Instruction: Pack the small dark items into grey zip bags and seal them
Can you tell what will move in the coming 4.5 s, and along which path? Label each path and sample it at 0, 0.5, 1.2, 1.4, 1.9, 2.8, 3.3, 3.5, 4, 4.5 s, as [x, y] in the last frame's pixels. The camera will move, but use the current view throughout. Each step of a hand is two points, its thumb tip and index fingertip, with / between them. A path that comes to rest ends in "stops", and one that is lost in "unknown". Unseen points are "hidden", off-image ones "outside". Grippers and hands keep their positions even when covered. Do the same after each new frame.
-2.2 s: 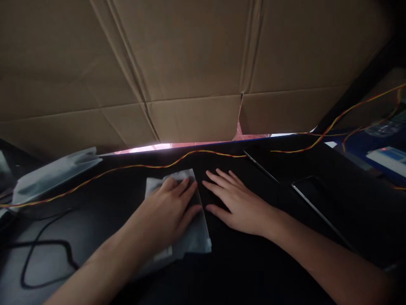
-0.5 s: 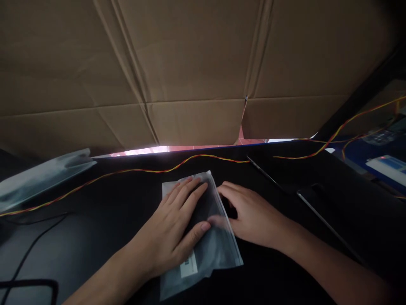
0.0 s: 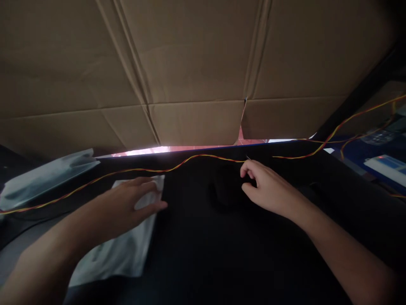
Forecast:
translucent grey zip bag: [121, 233] [80, 233] stops
small black fabric garment: [228, 186] [206, 197] [196, 213] [197, 211] [203, 227] [197, 228] [194, 224] [198, 225] [195, 225] [194, 229]
right hand: [245, 184]/[245, 179] [211, 206]/[210, 197] [236, 187]/[227, 177] [268, 176]/[252, 166] [236, 244]/[252, 250] [221, 234]/[224, 231] [222, 206]/[211, 187] [220, 207]/[208, 182] [213, 285]/[196, 248] [214, 212]/[202, 195]

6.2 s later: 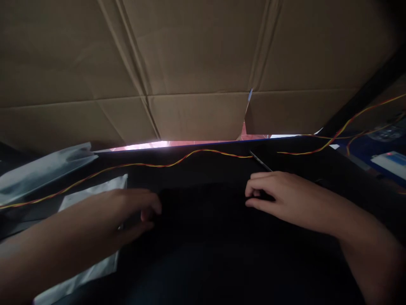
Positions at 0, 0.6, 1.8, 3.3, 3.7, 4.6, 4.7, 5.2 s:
translucent grey zip bag: [79, 229] [79, 229] [79, 229] [79, 229] [99, 225] [170, 214] [167, 219] [149, 220]
small black fabric garment: [203, 208] [210, 209] [244, 212] [192, 230] [197, 230] [205, 231] [205, 231] [209, 229]
right hand: [250, 204]/[252, 206] [247, 176]/[245, 177] [268, 210]/[269, 180] [195, 243]/[193, 244] [199, 230]/[207, 234] [215, 195]/[207, 200] [214, 198]/[204, 200] [211, 259]/[190, 221]

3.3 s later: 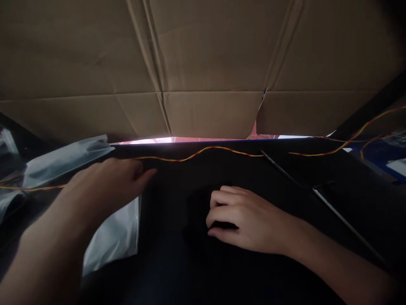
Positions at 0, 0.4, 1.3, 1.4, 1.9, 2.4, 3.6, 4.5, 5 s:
translucent grey zip bag: [111, 225] [134, 218] [192, 202] [191, 205] [170, 207] [174, 211] [189, 216] [208, 209] [198, 214]
small black fabric garment: [208, 220] [214, 220] [222, 221] [222, 221] [223, 220] [251, 166] [217, 211] [217, 215] [216, 217]
right hand: [212, 231]/[211, 232] [218, 219]/[224, 224] [230, 188]/[223, 193] [230, 191]/[221, 192] [226, 248]/[207, 211] [250, 175]/[246, 150] [213, 232]/[203, 218] [214, 244]/[199, 231] [218, 241]/[208, 223]

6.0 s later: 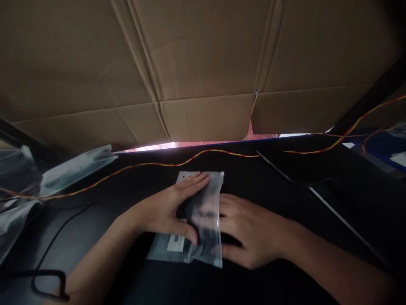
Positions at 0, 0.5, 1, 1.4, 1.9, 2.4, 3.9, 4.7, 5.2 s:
translucent grey zip bag: [192, 219] [201, 223] [199, 218] [197, 217] [193, 230] [193, 245] [109, 216] stops
small black fabric garment: [197, 223] [199, 228] [199, 223] [198, 220] [193, 230] [188, 249] [85, 229] [85, 229] hidden
left hand: [194, 249]/[209, 179] [204, 262]/[217, 180] [198, 256]/[213, 180] [199, 253]/[208, 177] [207, 193]/[210, 177] [210, 191]/[202, 200] [203, 255]/[215, 236] [214, 200]/[213, 174] [188, 203]/[192, 178]
right hand: [212, 253]/[198, 230] [203, 247]/[184, 222] [205, 220]/[192, 213] [219, 209]/[215, 179] [222, 182]/[218, 187] [210, 191]/[218, 206] [219, 196]/[232, 211] [213, 205]/[217, 174] [214, 206]/[216, 175]

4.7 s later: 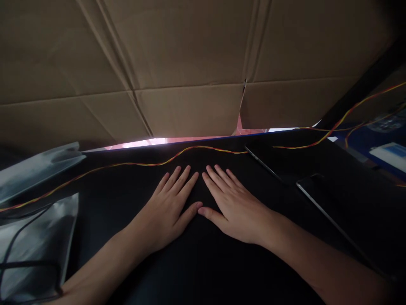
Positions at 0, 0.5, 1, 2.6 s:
translucent grey zip bag: [35, 247] [35, 247] hidden [191, 255]
small black fabric garment: [33, 250] hidden hidden [194, 232]
left hand: [198, 204]/[198, 174] [166, 210]/[172, 180] unknown
right hand: [196, 210]/[202, 174] [197, 212]/[201, 176] [198, 213]/[202, 176] [214, 182]/[207, 183]

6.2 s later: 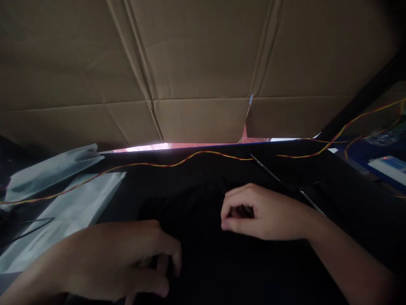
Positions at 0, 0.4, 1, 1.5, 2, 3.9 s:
small black fabric garment: [198, 227] [198, 229] [199, 225] [201, 224] [198, 227] [211, 212]
left hand: [153, 281]/[167, 280] [167, 220]/[174, 221] [177, 260]/[170, 249] [189, 223]/[188, 220] [181, 189]/[183, 189] [183, 225]/[206, 215]
right hand: [223, 230]/[226, 229] [230, 225]/[224, 224] [219, 252]/[220, 241] [216, 214]/[206, 207] [222, 195]/[209, 181] [241, 196]/[248, 187]

